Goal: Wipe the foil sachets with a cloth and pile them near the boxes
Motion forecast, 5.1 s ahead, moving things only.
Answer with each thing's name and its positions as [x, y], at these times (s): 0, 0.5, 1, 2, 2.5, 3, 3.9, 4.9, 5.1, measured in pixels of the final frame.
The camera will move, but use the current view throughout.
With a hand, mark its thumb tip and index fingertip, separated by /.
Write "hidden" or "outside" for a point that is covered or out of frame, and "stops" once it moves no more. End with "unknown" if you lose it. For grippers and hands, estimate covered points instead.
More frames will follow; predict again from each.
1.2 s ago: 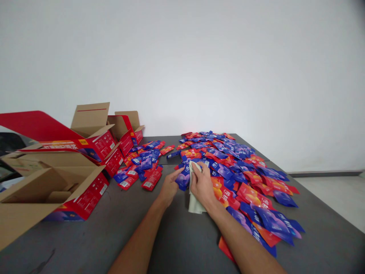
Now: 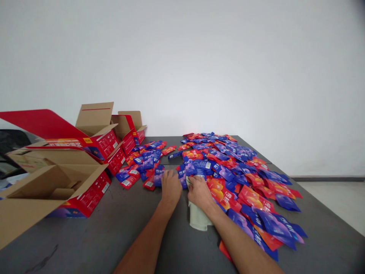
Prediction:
pale wiping cloth: [198, 213] [198, 215] [192, 208] [197, 195] [192, 206] [189, 201] [193, 205] [195, 212] [197, 212]
blue foil sachet: [182, 179] [185, 175] [183, 169] [187, 177] [182, 170] [178, 175] [185, 170] [180, 171] [171, 170]
left hand: [178, 180]/[179, 178] [183, 182]/[181, 172] [181, 182]/[183, 166] [187, 188]/[189, 169] [183, 176]/[182, 162] [179, 172]/[176, 166] [186, 182]/[181, 162] [176, 180]/[177, 164] [169, 177]/[168, 165]
right hand: [192, 186]/[187, 182] [189, 189]/[183, 181] [186, 183]/[180, 174] [199, 175]/[193, 163] [187, 182]/[180, 172] [187, 179]/[183, 169] [189, 180]/[184, 170] [189, 184]/[184, 177] [192, 185]/[187, 178]

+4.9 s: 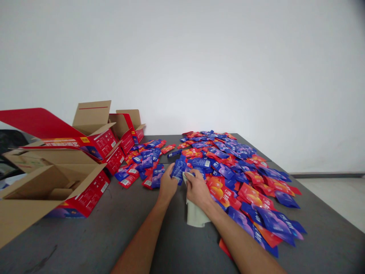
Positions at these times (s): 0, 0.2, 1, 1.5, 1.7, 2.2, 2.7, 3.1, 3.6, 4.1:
pale wiping cloth: [195, 210] [196, 210] [198, 216] [199, 216] [199, 216] [194, 204] [193, 204] [190, 200] [192, 206] [195, 205]
blue foil sachet: [179, 170] [170, 169] [161, 173] stops
left hand: [175, 179]/[176, 162] [168, 176]/[168, 164] [178, 176]/[178, 175] [178, 176]/[176, 169] [178, 173]/[173, 170] [180, 173]/[180, 169] [181, 173]/[180, 173] [182, 173]/[183, 169] [183, 178]/[184, 164] unknown
right hand: [189, 182]/[183, 175] [191, 183]/[186, 176] [187, 189]/[182, 181] [187, 189]/[181, 182] [186, 190]/[180, 182] [189, 178]/[188, 166] [188, 177]/[189, 167] [188, 175]/[189, 166] [186, 181]/[180, 173] [190, 174]/[186, 168]

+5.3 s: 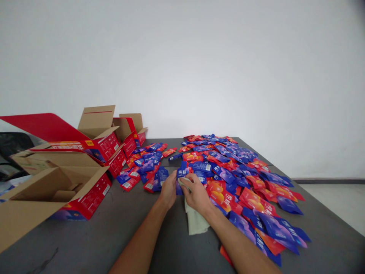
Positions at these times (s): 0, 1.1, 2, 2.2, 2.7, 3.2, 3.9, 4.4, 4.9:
pale wiping cloth: [195, 216] [188, 206] [193, 213] [194, 209] [194, 204] [196, 218] [201, 220] [201, 221] [196, 221]
blue foil sachet: [182, 177] [178, 174] [180, 174] [181, 176] [185, 181] [179, 174] [157, 180] stops
red foil sachet: [188, 174] [188, 174] [188, 174] [188, 174] [188, 174] [188, 174] [184, 175] [185, 176] [182, 179]
left hand: [179, 172]/[183, 170] [181, 172]/[185, 172] [176, 171]/[179, 166] [177, 172]/[180, 165] [186, 181]/[188, 170] [179, 176]/[182, 167] [181, 183]/[185, 175] [181, 190]/[182, 175] unknown
right hand: [184, 186]/[178, 180] [186, 180]/[183, 171] [186, 182]/[182, 175] [188, 180]/[184, 173] [193, 176]/[190, 168] [186, 185]/[181, 182] [189, 189]/[187, 177] [188, 190]/[186, 175] [187, 190]/[183, 178]

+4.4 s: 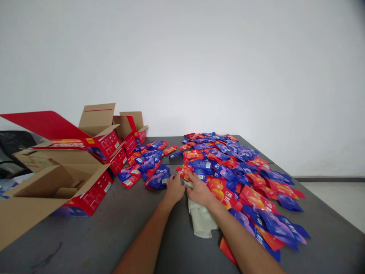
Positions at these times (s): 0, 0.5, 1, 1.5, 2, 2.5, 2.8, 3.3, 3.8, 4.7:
pale wiping cloth: [201, 218] [196, 218] [193, 210] [189, 207] [197, 196] [193, 211] [193, 203] [192, 209] [195, 203] [200, 211]
red foil sachet: [185, 174] [183, 176] [179, 181] [182, 170] [188, 178] [183, 168] [180, 171] [181, 170] [183, 177] [155, 176]
right hand: [188, 187]/[186, 172] [187, 188]/[184, 175] [186, 181]/[185, 174] [181, 185]/[180, 173] [196, 172]/[193, 164] [185, 183]/[178, 176] [190, 176]/[187, 168] [183, 182]/[179, 174] [191, 176]/[188, 168] [194, 182]/[195, 169]

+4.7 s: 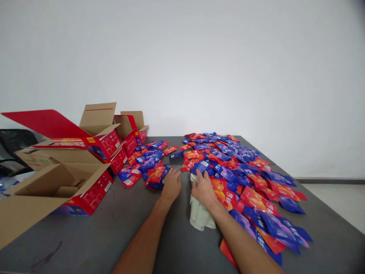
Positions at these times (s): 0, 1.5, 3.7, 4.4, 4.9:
pale wiping cloth: [200, 212] [198, 214] [195, 203] [196, 214] [197, 216]
blue foil sachet: [201, 167] [179, 173] [184, 179] [174, 167] [168, 171]
left hand: [179, 178]/[183, 172] [181, 184]/[181, 174] [184, 171]/[187, 171] [176, 173]/[177, 165] [173, 181]/[174, 173]
right hand: [195, 182]/[196, 169] [187, 184]/[181, 178] [192, 175]/[189, 168] [186, 185]/[181, 178] [187, 186]/[182, 179]

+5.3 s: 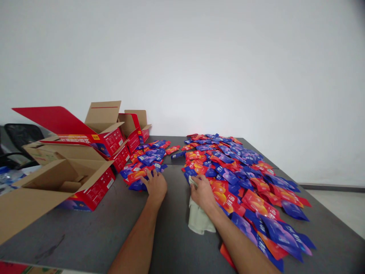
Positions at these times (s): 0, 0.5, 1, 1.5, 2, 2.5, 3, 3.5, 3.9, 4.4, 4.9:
pale wiping cloth: [199, 216] [200, 215] [197, 216] [199, 199] [196, 212] [198, 198] [195, 212] [193, 205] [195, 214] [200, 200] [197, 218]
blue foil sachet: [155, 170] [155, 178] stops
left hand: [161, 180]/[161, 174] [185, 182]/[183, 179] [185, 183]/[182, 172] [193, 190]/[197, 170] [186, 188]/[189, 165] [189, 189]/[195, 169] [187, 179]/[186, 165] [185, 174]/[185, 168] [181, 170]/[183, 163] [190, 180]/[192, 169] [185, 173]/[187, 166]
right hand: [193, 184]/[190, 178] [192, 185]/[193, 177] [187, 186]/[184, 178] [202, 172]/[200, 164] [188, 183]/[182, 176] [201, 173]/[198, 163] [189, 181]/[185, 173] [190, 179]/[188, 171] [186, 184]/[180, 178] [203, 171]/[200, 163] [187, 187]/[180, 180]

